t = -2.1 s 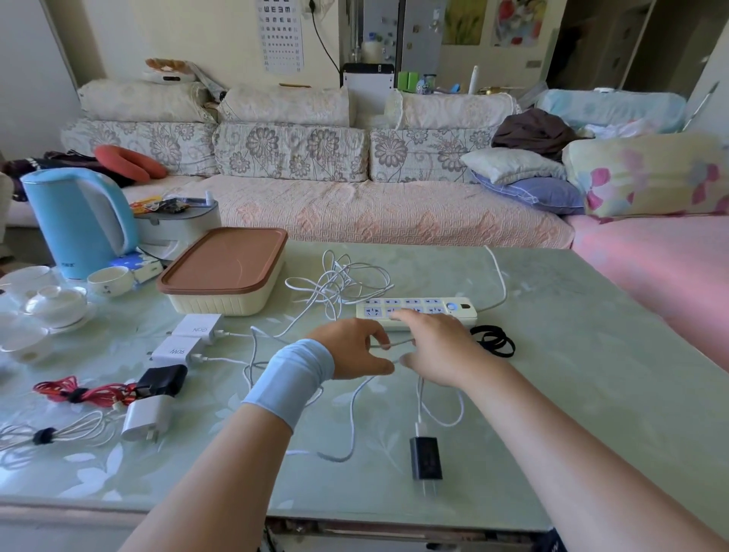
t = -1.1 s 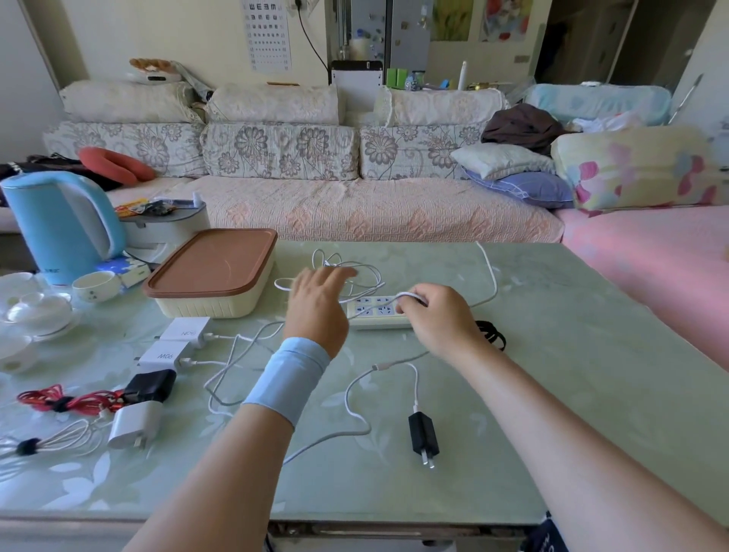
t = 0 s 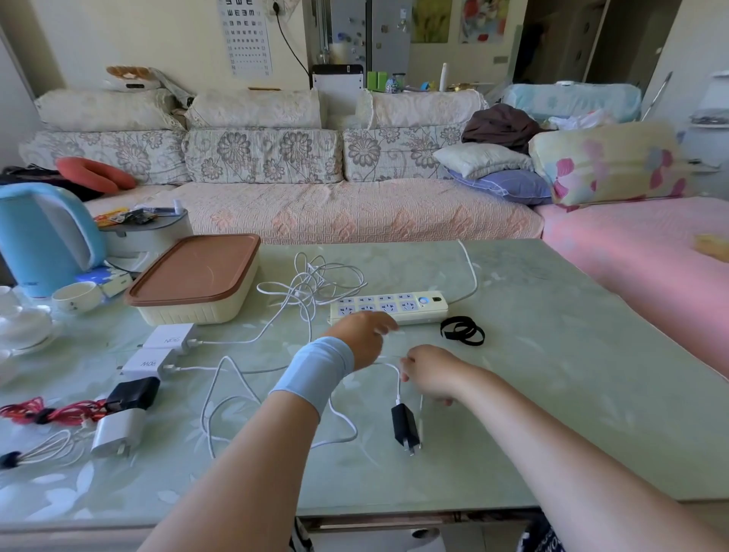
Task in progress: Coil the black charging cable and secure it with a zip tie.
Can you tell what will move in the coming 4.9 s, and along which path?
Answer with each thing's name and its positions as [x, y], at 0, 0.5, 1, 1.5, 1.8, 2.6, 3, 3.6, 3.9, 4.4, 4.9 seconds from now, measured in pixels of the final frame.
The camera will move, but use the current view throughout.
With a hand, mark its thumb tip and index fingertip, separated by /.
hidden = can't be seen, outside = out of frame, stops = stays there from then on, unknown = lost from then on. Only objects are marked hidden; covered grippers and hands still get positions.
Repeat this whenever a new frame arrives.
black charger with white cable: [404, 423] [394, 427] [394, 427] [394, 427] [394, 427] [394, 427] [394, 427] [394, 427] [394, 427] [438, 429] [440, 383]
single black cable tie: hidden hidden hidden hidden hidden [375, 309] [390, 335] [390, 335] [384, 339] stops
bunch of black cable ties: [461, 330] [451, 326] [444, 313] [422, 304] [408, 316] [460, 316] [449, 314] [431, 328] [459, 329] stops
left hand: [368, 333]/[394, 330] [416, 329]/[428, 336] [433, 312]/[433, 306] [416, 297]/[415, 297] [403, 303]/[406, 307] [346, 304]/[363, 304] [365, 315]/[382, 312] [359, 335]/[383, 336] [369, 380]/[382, 350] [366, 360]/[372, 356] [357, 320]/[359, 324]
right hand: [406, 361]/[409, 379] [461, 327]/[445, 318] [443, 307]/[436, 306] [421, 306]/[419, 307] [408, 328]/[409, 324] [449, 304]/[460, 304] [446, 323]/[449, 319] [422, 336]/[416, 344] [372, 396]/[407, 391] [421, 406]/[419, 376] [420, 358]/[403, 360]

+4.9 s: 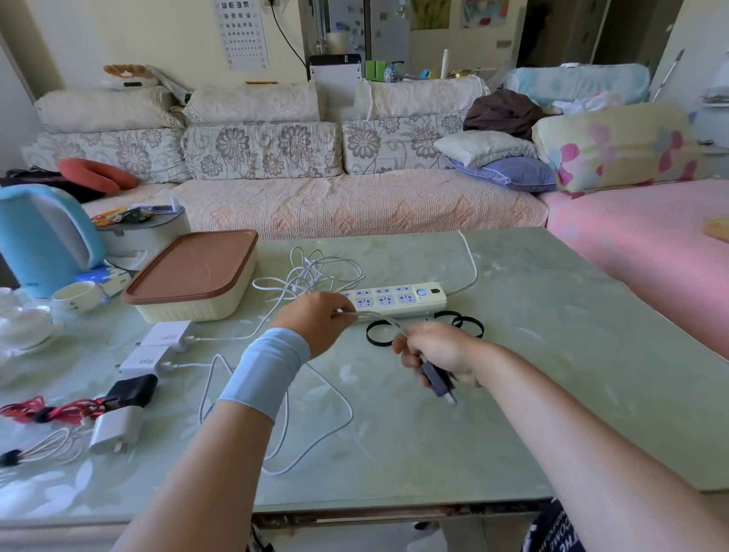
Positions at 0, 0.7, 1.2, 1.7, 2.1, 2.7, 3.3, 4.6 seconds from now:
black charger with white cable: [435, 377] [407, 361] [423, 379] [436, 393] [438, 375] [424, 340] [417, 350] [417, 334]
left hand: [351, 314]/[353, 318] [342, 255]/[342, 261] [307, 261]/[309, 265] [310, 265]/[322, 279] [313, 261]/[300, 252] [390, 288]/[398, 313] [361, 267]/[371, 276] [377, 314]/[389, 323]
right hand: [416, 351]/[399, 354] [348, 305]/[356, 335] [355, 358]/[362, 380] [360, 375]/[400, 381] [376, 342]/[377, 362] [388, 284]/[382, 301] [368, 297]/[394, 304] [384, 273]/[391, 299]

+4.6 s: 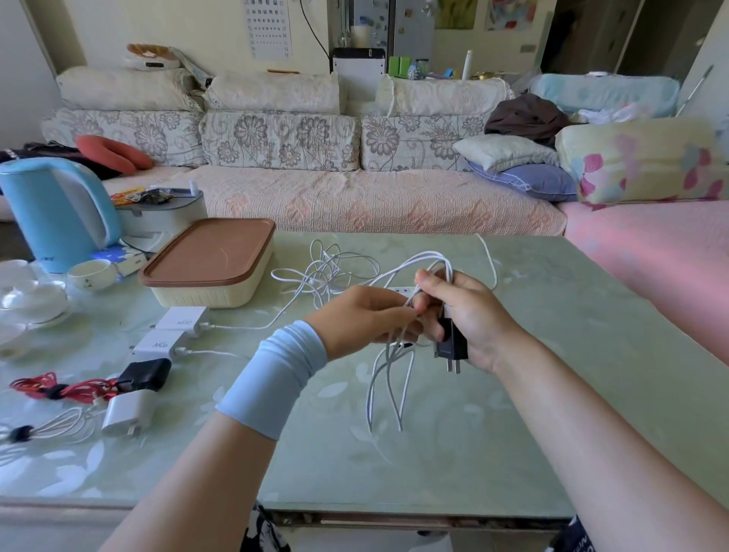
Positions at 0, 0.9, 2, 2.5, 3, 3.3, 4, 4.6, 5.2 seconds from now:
black charger with white cable: [450, 339] [464, 389] [448, 373] [459, 392] [454, 381] [448, 384] [447, 376] [454, 390] [450, 389]
left hand: [406, 315]/[418, 325] [335, 256]/[341, 254] [306, 236]/[349, 254] [264, 265]/[277, 272] [317, 274]/[302, 340] [312, 274]/[259, 255] [358, 307]/[360, 321] [379, 300]/[340, 323] [369, 333]/[368, 352]
right hand: [416, 273]/[423, 301] [377, 367]/[388, 382] [392, 321]/[385, 339] [400, 387]/[400, 375] [393, 338]/[390, 356] [383, 340]/[382, 359] [383, 361]/[389, 350] [381, 342]/[378, 369] [384, 352]/[377, 366]

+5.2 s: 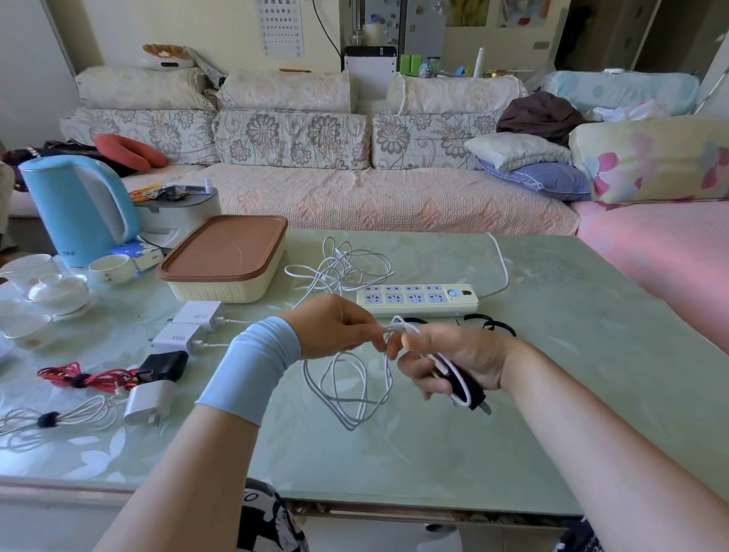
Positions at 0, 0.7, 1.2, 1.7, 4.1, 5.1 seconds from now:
black charger with white cable: [464, 385] [481, 385] [471, 357] [460, 380] [449, 386] [440, 382]
left hand: [383, 328]/[382, 347] [424, 303]/[400, 305] [391, 297]/[407, 308] [396, 274]/[407, 297] [444, 321]/[453, 286] [400, 281]/[404, 268]
right hand: [399, 346]/[391, 360] [406, 323]/[408, 349] [427, 285]/[424, 306] [380, 335]/[386, 348] [404, 355]/[400, 361] [383, 346]/[382, 356]

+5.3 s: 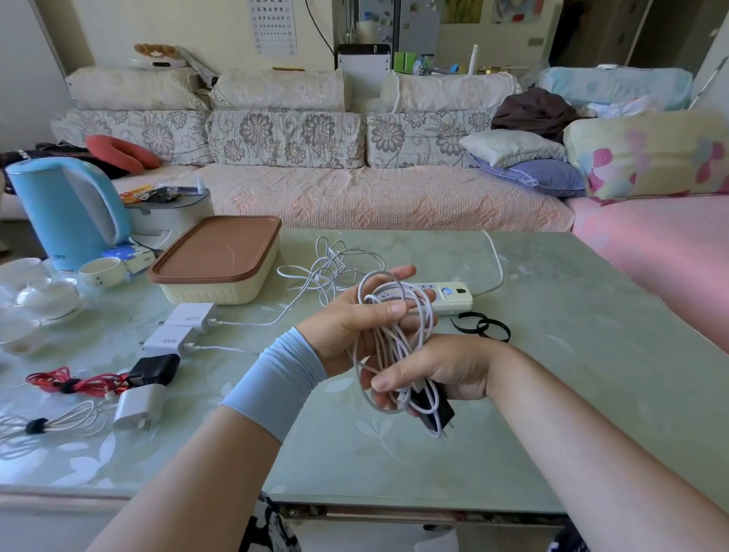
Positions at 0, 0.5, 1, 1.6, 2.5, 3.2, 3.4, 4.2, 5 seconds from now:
black charger with white cable: [428, 402] [434, 401] [427, 400] [431, 379] [432, 410] [476, 386] [467, 377] [444, 364] [416, 440]
left hand: [414, 312]/[418, 275] [409, 308]/[407, 257] [374, 245]/[374, 277] [393, 299]/[395, 306] [420, 308]/[424, 273] [334, 341]/[346, 312] [316, 360]/[331, 319] [379, 422]/[390, 381] [355, 363]/[347, 379]
right hand: [371, 390]/[374, 392] [360, 345]/[386, 369] [361, 379]/[357, 388] [378, 325]/[373, 329] [365, 384]/[389, 385] [390, 353]/[417, 378] [373, 350]/[414, 360] [354, 338]/[370, 351] [370, 424]/[350, 394]

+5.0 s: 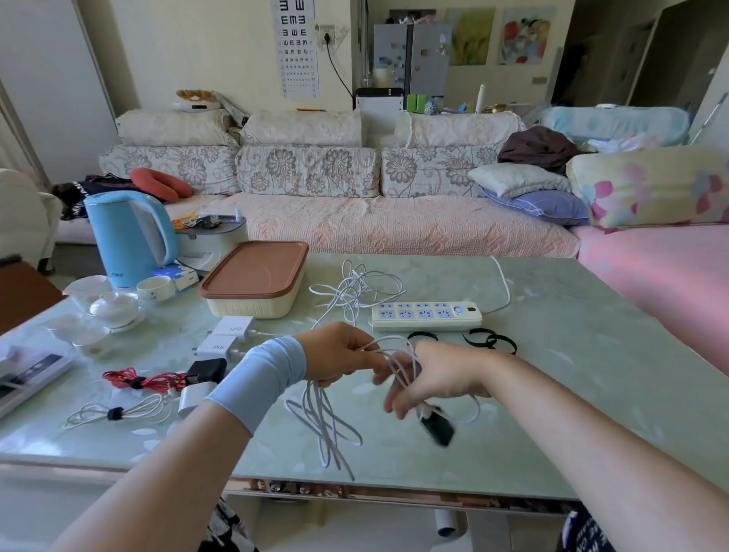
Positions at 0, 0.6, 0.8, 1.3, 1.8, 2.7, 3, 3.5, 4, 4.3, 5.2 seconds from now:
black charger with white cable: [435, 425] [430, 452] [435, 392] [420, 369] [439, 357] [418, 342] [413, 340] [420, 339] [410, 342] [396, 340] [409, 342]
left hand: [384, 362]/[378, 374] [369, 350]/[346, 357] [343, 360]/[326, 351] [333, 294]/[340, 309] [340, 292]/[348, 298] [346, 352]/[361, 354] [321, 311]/[328, 321] [259, 277]/[251, 294] [300, 342]/[306, 356] [366, 345]/[372, 333] [330, 307]/[343, 315]
right hand: [397, 411]/[379, 388] [366, 395]/[355, 397] [377, 341]/[378, 359] [367, 290]/[367, 316] [371, 291]/[373, 316] [402, 270]/[399, 283] [404, 270]/[399, 279] [426, 271]/[421, 281] [408, 273]/[401, 282] [398, 271]/[389, 279] [417, 282]/[410, 287]

